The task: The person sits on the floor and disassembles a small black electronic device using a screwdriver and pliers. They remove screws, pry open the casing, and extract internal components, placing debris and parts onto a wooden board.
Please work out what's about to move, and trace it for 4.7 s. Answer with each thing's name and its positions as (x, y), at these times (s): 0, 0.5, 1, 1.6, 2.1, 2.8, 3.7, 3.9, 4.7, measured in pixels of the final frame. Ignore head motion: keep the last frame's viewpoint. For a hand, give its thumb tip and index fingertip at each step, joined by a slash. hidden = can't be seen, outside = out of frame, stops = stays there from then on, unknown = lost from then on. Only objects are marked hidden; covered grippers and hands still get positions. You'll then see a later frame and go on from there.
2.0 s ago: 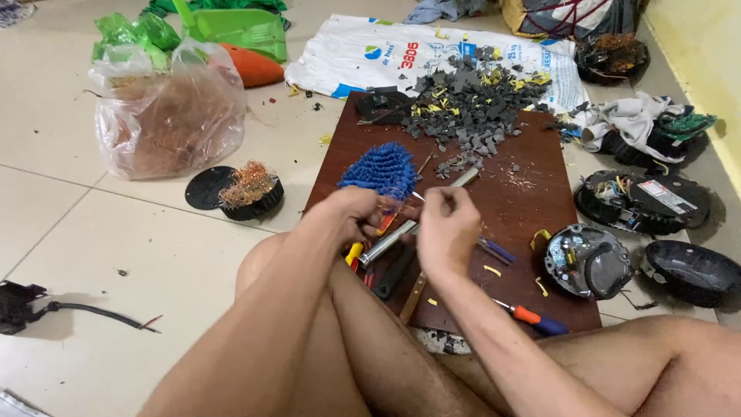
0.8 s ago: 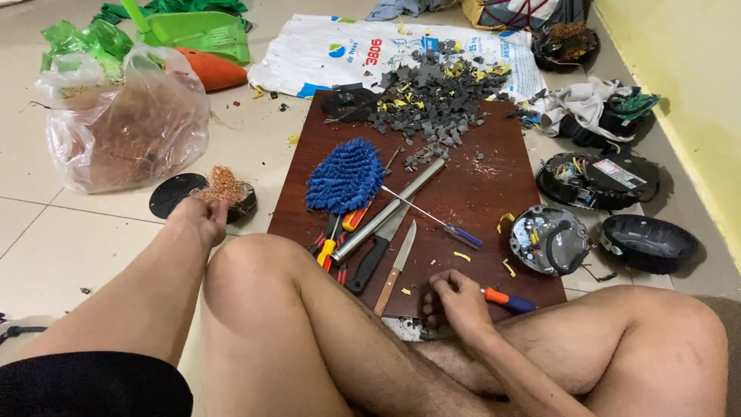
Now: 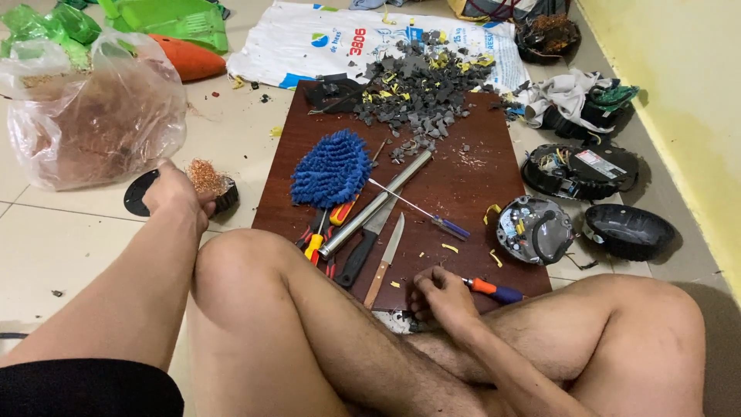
left hand: (159, 161)/(162, 178) (175, 226)/(190, 230) (219, 260)/(217, 257) (185, 189)/(188, 198) (344, 190)/(346, 183) (449, 288)/(436, 270) (443, 290)/(438, 282) (443, 282)/(439, 282) (434, 282)/(432, 286)
right hand: (416, 281)/(413, 289) (412, 282)/(411, 291) (407, 286)/(408, 295) (409, 289)/(407, 294) (434, 260)/(417, 277) (463, 279)/(453, 275) (453, 280)/(449, 283) (458, 275)/(455, 286) (576, 186)/(581, 188)

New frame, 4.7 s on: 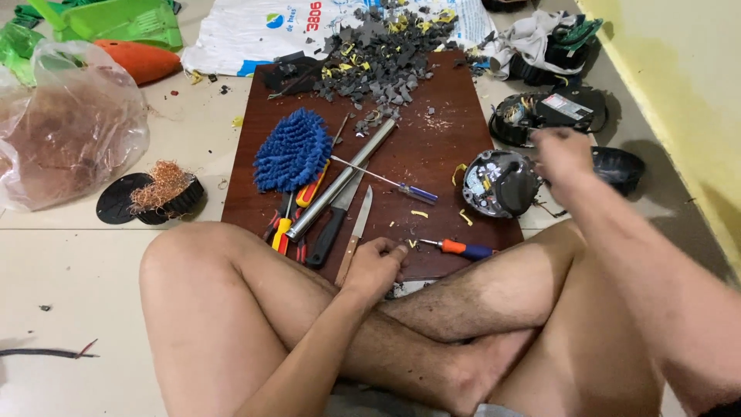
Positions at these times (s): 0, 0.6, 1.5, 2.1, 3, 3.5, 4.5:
round black device with circuit board: (500, 184) (492, 191) (478, 208) (473, 207) (471, 214) (477, 202) (469, 218)
blue-handled long screwdriver: (398, 185) (398, 185) (387, 196) (410, 262) (437, 251) (445, 250) (426, 253)
left hand: (403, 250)/(404, 254) (407, 255)/(401, 253) (415, 225)/(398, 214) (400, 271)/(413, 258) (425, 256)/(423, 259) (442, 281)/(446, 279) (412, 267)/(422, 264)
right hand: (535, 133)/(542, 135) (495, 188)/(530, 170) (483, 216)/(506, 185) (477, 215)/(496, 183) (469, 220)/(486, 184) (481, 205)/(507, 180) (468, 218)/(482, 191)

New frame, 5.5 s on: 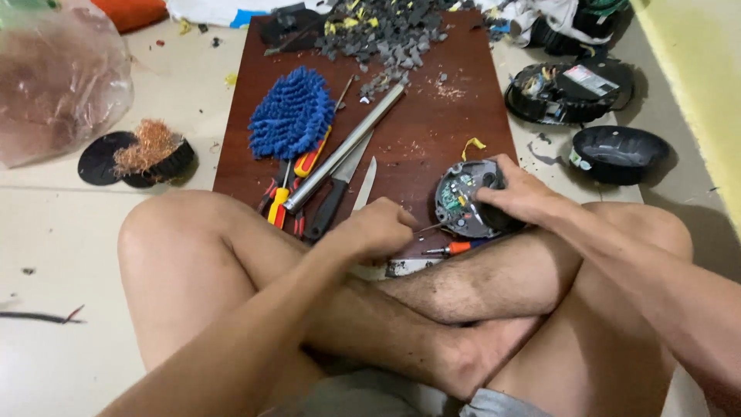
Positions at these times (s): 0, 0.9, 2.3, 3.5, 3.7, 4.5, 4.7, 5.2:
round black device with circuit board: (471, 200) (470, 200) (475, 193) (475, 192) (478, 186) (480, 185) (468, 193) (469, 191)
blue-handled long screwdriver: (417, 231) hidden (440, 225) hidden hidden (443, 228) (434, 227) (446, 234)
left hand: (400, 242)/(421, 241) (424, 241)/(416, 233) (427, 241)/(425, 236) (439, 256)/(439, 255) (463, 271)/(459, 265) (437, 256)/(444, 252) (419, 245)/(418, 240) (453, 269)/(436, 250)
right hand: (474, 196)/(483, 169) (470, 200)/(481, 163) (477, 187)/(489, 159) (481, 187)/(498, 161) (488, 178)/(505, 159) (490, 180)/(514, 162) (476, 188)/(494, 164) (476, 184)/(500, 172)

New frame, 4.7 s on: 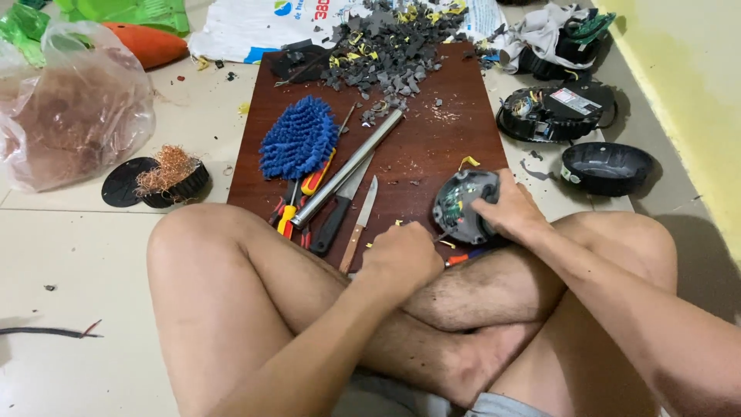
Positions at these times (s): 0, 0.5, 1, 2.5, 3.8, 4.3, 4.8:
blue-handled long screwdriver: (438, 239) (448, 246) hidden hidden hidden (346, 222) (346, 222)
left hand: (423, 255)/(422, 251) (456, 278)/(440, 260) (451, 235)/(439, 239) (431, 276)/(433, 278) (326, 215)/(330, 204) (301, 211)/(288, 204) (284, 226)/(282, 213)
right hand: (477, 203)/(493, 180) (477, 199)/(500, 187) (465, 208)/(481, 186) (467, 202)/(493, 193) (446, 201)/(483, 160) (467, 202)/(487, 165) (456, 209)/(484, 165)

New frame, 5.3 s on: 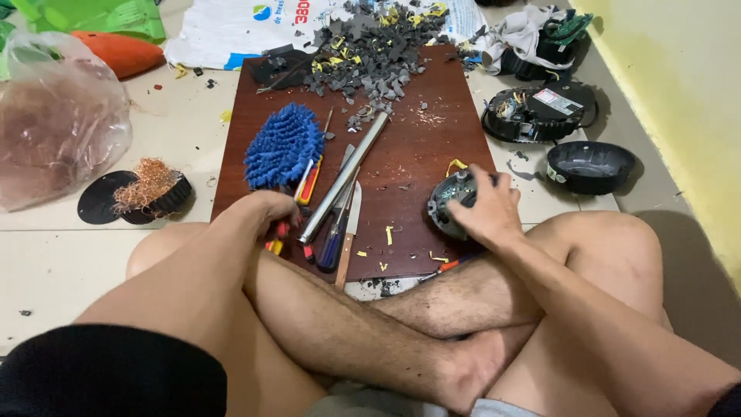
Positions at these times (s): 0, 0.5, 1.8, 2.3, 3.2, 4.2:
round black device with circuit board: (460, 205) (459, 203) (424, 222) (426, 222) (439, 207) (424, 213)
red and black pliers: (289, 222) (259, 164) (368, 242) (440, 285) (388, 233) (381, 254)
blue microfiber duster: (284, 146) (279, 131) (281, 146) stops
left hand: (292, 221)/(291, 225) (284, 193)/(277, 179) (386, 255)/(374, 233) (408, 279)/(389, 271) (377, 232)/(375, 224) (388, 254)/(379, 242)
right hand: (449, 202)/(472, 168) (446, 199)/(484, 172) (433, 241)/(432, 182) (434, 238)/(436, 181) (447, 216)/(466, 172) (430, 229)/(428, 174)

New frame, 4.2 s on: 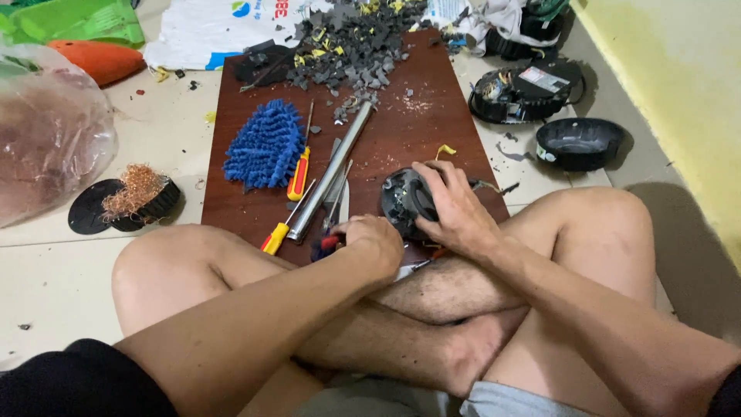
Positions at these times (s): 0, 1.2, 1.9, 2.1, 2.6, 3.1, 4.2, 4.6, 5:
round black device with circuit board: (412, 203) (418, 218) (421, 213) (430, 199) (486, 173) (460, 180) (446, 192) (442, 192) (438, 197)
red and black pliers: (342, 241) (391, 270) (349, 249) (357, 240) (412, 239) (366, 224) (384, 248) (411, 239) (403, 236)
left hand: (380, 246)/(371, 235) (390, 267)/(378, 252) (366, 255)/(365, 268) (377, 244)/(374, 250) (425, 248)/(424, 247) (380, 222)/(376, 219) (410, 220)/(402, 221) (425, 203)/(430, 217) (409, 195)/(407, 208)
right hand: (419, 219)/(414, 164) (412, 197)/(424, 185) (428, 189)/(439, 176) (442, 173)/(459, 172) (514, 154)/(527, 176) (486, 157)/(499, 163) (472, 172)/(480, 164) (472, 172)/(477, 167) (463, 179)/(467, 170)

